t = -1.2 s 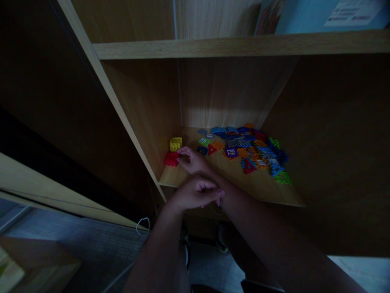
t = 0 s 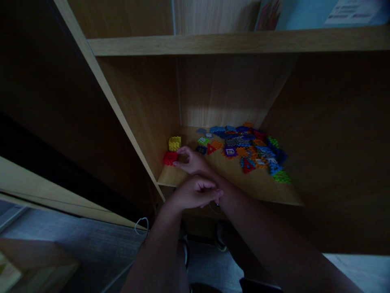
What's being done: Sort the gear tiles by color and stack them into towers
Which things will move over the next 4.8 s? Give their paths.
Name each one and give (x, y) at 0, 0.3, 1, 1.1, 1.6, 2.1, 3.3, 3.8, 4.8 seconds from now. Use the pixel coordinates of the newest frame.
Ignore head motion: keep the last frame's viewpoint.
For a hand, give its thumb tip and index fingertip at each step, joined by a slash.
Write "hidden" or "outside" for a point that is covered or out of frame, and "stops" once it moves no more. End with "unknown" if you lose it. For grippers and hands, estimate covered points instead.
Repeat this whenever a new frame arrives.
red square gear tile: hidden hidden hidden hidden hidden (251, 128) (214, 153) (213, 149) (203, 158)
red square gear tile: hidden hidden hidden hidden hidden hidden (207, 156) (210, 162) (210, 165)
left hand: (224, 194)/(218, 204) (225, 192)/(216, 203) (221, 182)/(213, 194) (221, 182)/(213, 194) (220, 182)/(212, 195) (220, 180)/(212, 193) (206, 157)/(202, 155) (206, 160)/(206, 158) (210, 162)/(204, 159)
right hand: (174, 163)/(177, 154) (179, 156)/(182, 151) (249, 128)/(253, 129) (251, 130)/(257, 132) (246, 132)/(253, 135) (254, 132)/(253, 132) (211, 153)/(209, 147) (214, 146)/(211, 144) (208, 154)/(206, 152)

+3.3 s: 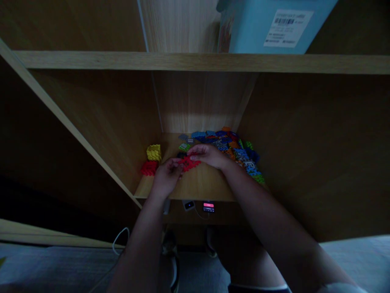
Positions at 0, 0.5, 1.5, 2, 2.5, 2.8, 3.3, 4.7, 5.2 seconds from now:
red square gear tile: (193, 160) (193, 155) (182, 165) (178, 161) (173, 158) (171, 159) (178, 150) (149, 166) (149, 166)
red square gear tile: (185, 164) (188, 170) stops
left hand: (184, 165)/(182, 163) (185, 167)/(186, 166) (189, 169)/(184, 167) (179, 161)/(175, 161) (176, 159)/(172, 160) (175, 159)/(171, 158) (170, 161)/(169, 172) (175, 202)/(171, 215) (175, 201)/(175, 213)
right hand: (190, 160)/(189, 154) (192, 153)/(191, 151) (186, 161)/(186, 160) (186, 160)/(187, 154) (181, 166)/(182, 157) (177, 169)/(179, 161) (178, 159)/(186, 152) (151, 174)/(155, 163) (152, 176)/(155, 162)

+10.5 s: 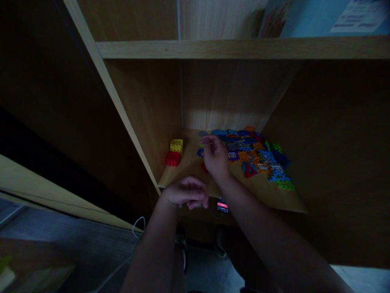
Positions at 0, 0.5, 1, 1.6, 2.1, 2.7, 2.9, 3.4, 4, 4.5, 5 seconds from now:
red square gear tile: (205, 168) (205, 168) (205, 168) (199, 166) (197, 160) (173, 156) stops
right hand: (206, 139)/(203, 140) (202, 171)/(209, 161) (219, 171)/(209, 161) (203, 171)/(202, 165) (200, 166)/(204, 158) (176, 163)/(182, 151) (177, 162)/(181, 150) (178, 164)/(180, 157) (177, 164)/(174, 159) (179, 163)/(174, 156) (206, 139)/(204, 141)

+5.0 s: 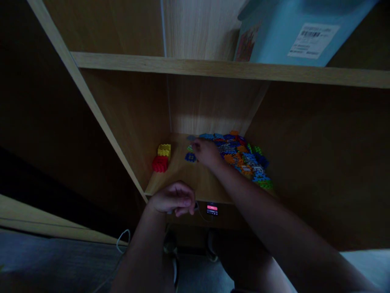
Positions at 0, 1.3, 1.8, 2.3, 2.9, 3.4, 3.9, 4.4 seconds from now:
red square gear tile: hidden hidden hidden hidden (197, 132) (195, 142) (197, 140) (187, 145)
dark blue square gear tile: hidden hidden hidden hidden (193, 142) (194, 153) (195, 167) (197, 167)
left hand: (189, 204)/(191, 213) (190, 204)/(193, 211) (191, 205)/(193, 212) (191, 204)/(193, 212) (193, 199)/(194, 210) (188, 162)/(183, 159) (193, 166)/(191, 164) (187, 159)/(189, 160)

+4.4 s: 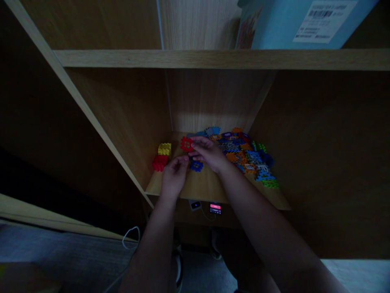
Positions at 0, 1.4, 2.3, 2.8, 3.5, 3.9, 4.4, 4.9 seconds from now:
red square gear tile: (187, 144) (175, 160) (162, 161) stops
left hand: (188, 158)/(189, 159) (176, 155)/(176, 165) (190, 191)/(175, 207) (192, 194)/(180, 209) (193, 194)/(184, 209) (193, 194)/(184, 208) (194, 191)/(183, 204) (195, 189)/(183, 203)
right hand: (190, 145)/(191, 140) (182, 164)/(188, 157) (169, 165)/(181, 159) (167, 165)/(176, 161) (170, 168)/(162, 163) (170, 169)/(160, 162) (201, 148)/(198, 146) (235, 137)/(242, 139)

